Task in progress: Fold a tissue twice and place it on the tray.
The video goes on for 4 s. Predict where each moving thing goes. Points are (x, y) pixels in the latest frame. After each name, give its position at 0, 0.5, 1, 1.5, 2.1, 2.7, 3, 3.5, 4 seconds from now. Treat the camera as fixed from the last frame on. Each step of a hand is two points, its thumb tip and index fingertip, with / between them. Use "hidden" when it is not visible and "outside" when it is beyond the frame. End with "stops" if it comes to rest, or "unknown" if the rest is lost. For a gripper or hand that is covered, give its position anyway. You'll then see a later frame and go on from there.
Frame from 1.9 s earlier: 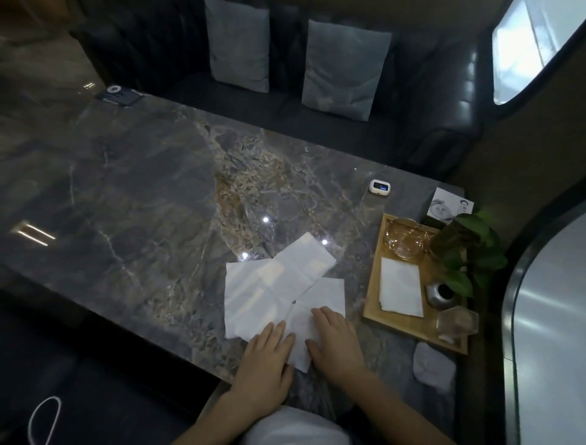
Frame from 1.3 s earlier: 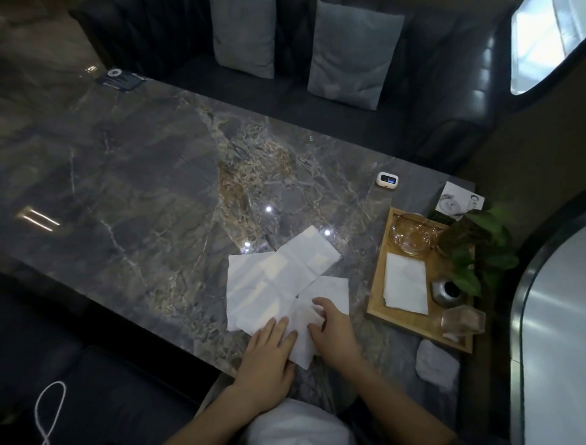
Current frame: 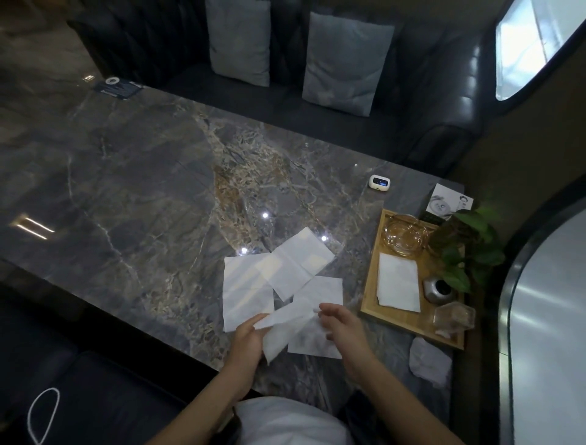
white paper tissue: (287, 326) (288, 316) (292, 327) (296, 323) (301, 331) (297, 330) (308, 322) (319, 319) (325, 318)
left hand: (274, 320)/(286, 322) (275, 315)/(281, 307) (287, 322)/(270, 292) (280, 317)/(283, 315) (296, 324)/(288, 306) (291, 322)/(281, 302) (299, 317)/(286, 292) (308, 319)/(292, 288) (316, 318)/(311, 301)
right hand: (324, 317)/(317, 307) (317, 306)/(312, 316) (313, 314)/(309, 324) (313, 321)/(314, 315) (309, 313)/(304, 317) (307, 320)/(307, 321) (317, 310)/(314, 311) (334, 304)/(324, 311) (340, 308)/(333, 312)

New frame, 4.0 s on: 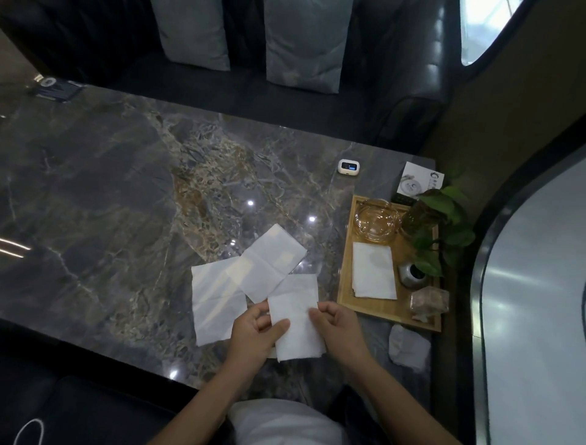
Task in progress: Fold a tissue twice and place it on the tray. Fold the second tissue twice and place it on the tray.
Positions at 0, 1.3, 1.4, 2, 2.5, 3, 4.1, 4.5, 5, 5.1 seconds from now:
white paper tissue: (294, 325) (367, 277) (367, 274) (370, 268) stops
white paper tissue: (298, 285) (298, 285) (298, 285) (298, 285) (298, 285) (298, 285) (298, 285) (298, 285) (296, 322) (298, 322)
left hand: (288, 323)/(282, 305) (357, 282)/(356, 256) (360, 279)/(358, 253) (365, 278)/(364, 250) (361, 286)/(362, 271) (332, 304)/(330, 278) (286, 349)/(286, 327) (289, 358)/(295, 326) (288, 357)/(292, 320) (285, 359)/(289, 320)
right hand: (312, 309)/(306, 314) (384, 288)/(387, 261) (386, 286)/(390, 258) (383, 286)/(388, 258) (372, 296)/(374, 273) (355, 304)/(358, 274) (317, 351)/(311, 324) (316, 358)/(310, 324) (314, 342)/(304, 332) (314, 342)/(306, 333)

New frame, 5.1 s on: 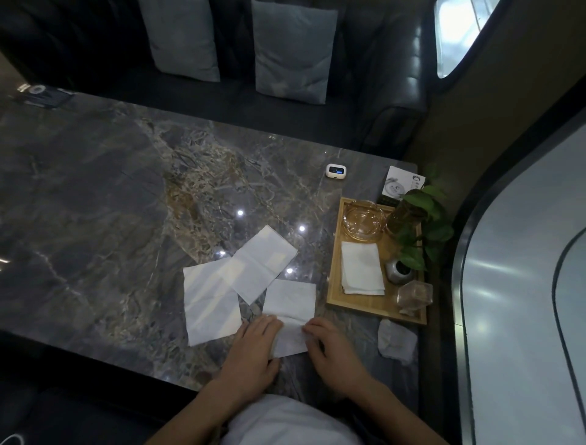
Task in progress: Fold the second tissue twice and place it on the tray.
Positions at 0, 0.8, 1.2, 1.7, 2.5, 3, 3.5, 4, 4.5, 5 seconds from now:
white paper tissue: (289, 317) (294, 326) (291, 326) (290, 320) (294, 320) (299, 335) (291, 331) (304, 325) (308, 318) (335, 297)
left hand: (278, 355)/(281, 317) (276, 340)/(283, 334) (274, 331)/(279, 328) (273, 321)/(271, 312) (285, 331)/(285, 327) (292, 333)/(282, 307) (286, 323)/(275, 300) (299, 325)/(284, 298) (297, 322)/(291, 295) (330, 307)/(325, 275)
right hand: (306, 336)/(297, 329) (323, 317)/(310, 315) (324, 320)/(314, 313) (316, 331)/(320, 305) (306, 339)/(308, 315) (311, 319)/(310, 326) (302, 331)/(306, 332) (317, 316)/(315, 317) (324, 317)/(328, 299) (353, 302)/(355, 279)

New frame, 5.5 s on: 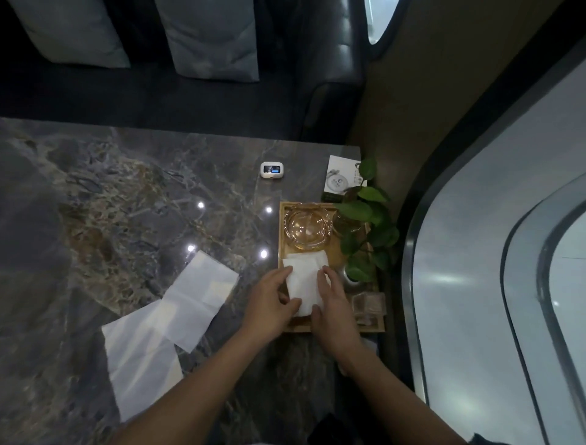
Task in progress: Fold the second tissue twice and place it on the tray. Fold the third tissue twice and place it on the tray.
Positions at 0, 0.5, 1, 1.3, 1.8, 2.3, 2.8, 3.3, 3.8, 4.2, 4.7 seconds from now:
white paper tissue: (195, 300) (195, 300) (195, 300) (195, 300) (195, 300) (195, 300) (199, 301) (221, 325) (220, 371) (232, 367) (238, 366)
left hand: (300, 298)/(291, 265) (305, 295)/(297, 261) (288, 301)/(288, 276) (251, 324)/(245, 296) (205, 353)/(197, 326) (207, 345)/(207, 308) (212, 348)/(212, 320) (208, 352)/(210, 344) (214, 356)/(221, 341) (206, 358)/(217, 345) (221, 370)/(213, 333)
right hand: (316, 303)/(322, 266) (309, 295)/(322, 263) (302, 308)/(308, 272) (276, 320)/(277, 282) (231, 332)/(226, 295) (223, 323)/(215, 290) (227, 328)/(222, 312) (229, 345)/(223, 335) (234, 346)/(233, 343) (243, 341)/(242, 339) (249, 339)/(249, 331)

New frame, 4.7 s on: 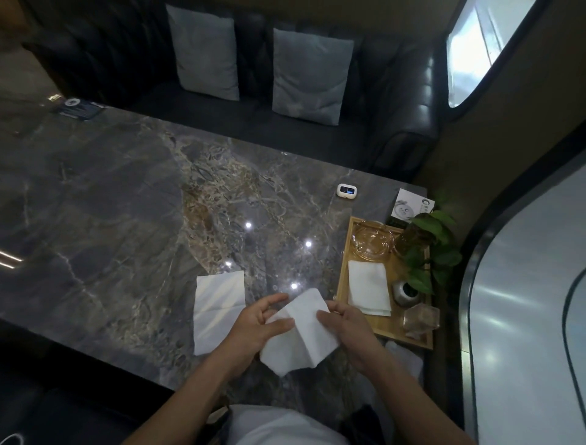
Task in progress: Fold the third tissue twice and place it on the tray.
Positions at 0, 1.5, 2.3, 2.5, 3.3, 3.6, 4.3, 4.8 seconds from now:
white paper tissue: (299, 334) (300, 323) (296, 339) (298, 347) (309, 306) (312, 304) (351, 294) (365, 284)
left hand: (296, 321)/(288, 296) (306, 327)/(303, 319) (296, 308)/(297, 307) (303, 316)/(304, 314) (296, 312)/(295, 289) (298, 310)/(295, 283) (341, 299)/(340, 272) (357, 288)/(354, 265)
right hand: (316, 311)/(314, 307) (302, 323)/(303, 328) (321, 304)/(316, 300) (306, 322)/(304, 302) (325, 312)/(325, 288) (331, 312)/(330, 285) (365, 297)/(368, 278) (371, 288)/(381, 271)

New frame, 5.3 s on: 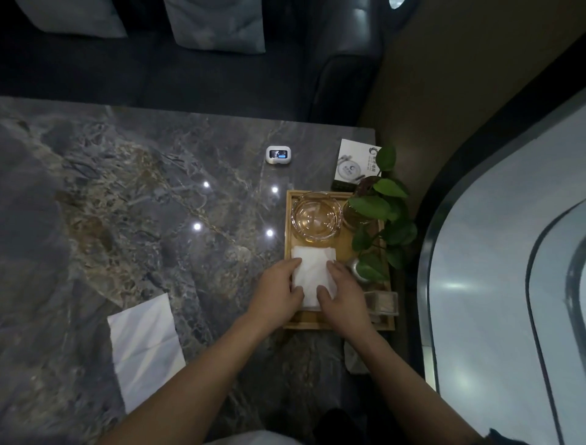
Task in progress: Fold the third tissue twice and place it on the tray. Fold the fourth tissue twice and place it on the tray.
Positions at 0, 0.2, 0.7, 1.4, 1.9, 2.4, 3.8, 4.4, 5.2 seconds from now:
white paper tissue: (146, 350) (146, 350) (146, 350) (146, 350) (146, 350) (146, 350) (181, 363) (183, 362) (181, 374)
left hand: (301, 284)/(300, 254) (301, 287)/(300, 256) (298, 299)/(304, 281) (262, 324)/(255, 289) (193, 378)/(170, 342) (162, 403)/(156, 372) (145, 365)/(133, 341) (172, 378)/(162, 366) (175, 384)/(169, 387)
right hand: (320, 286)/(330, 262) (322, 287)/(331, 261) (322, 304)/(322, 279) (275, 321)/(274, 281) (199, 366)/(189, 325) (182, 400)/(182, 360) (191, 340)/(185, 332) (194, 367)/(187, 354) (188, 380)/(192, 371)

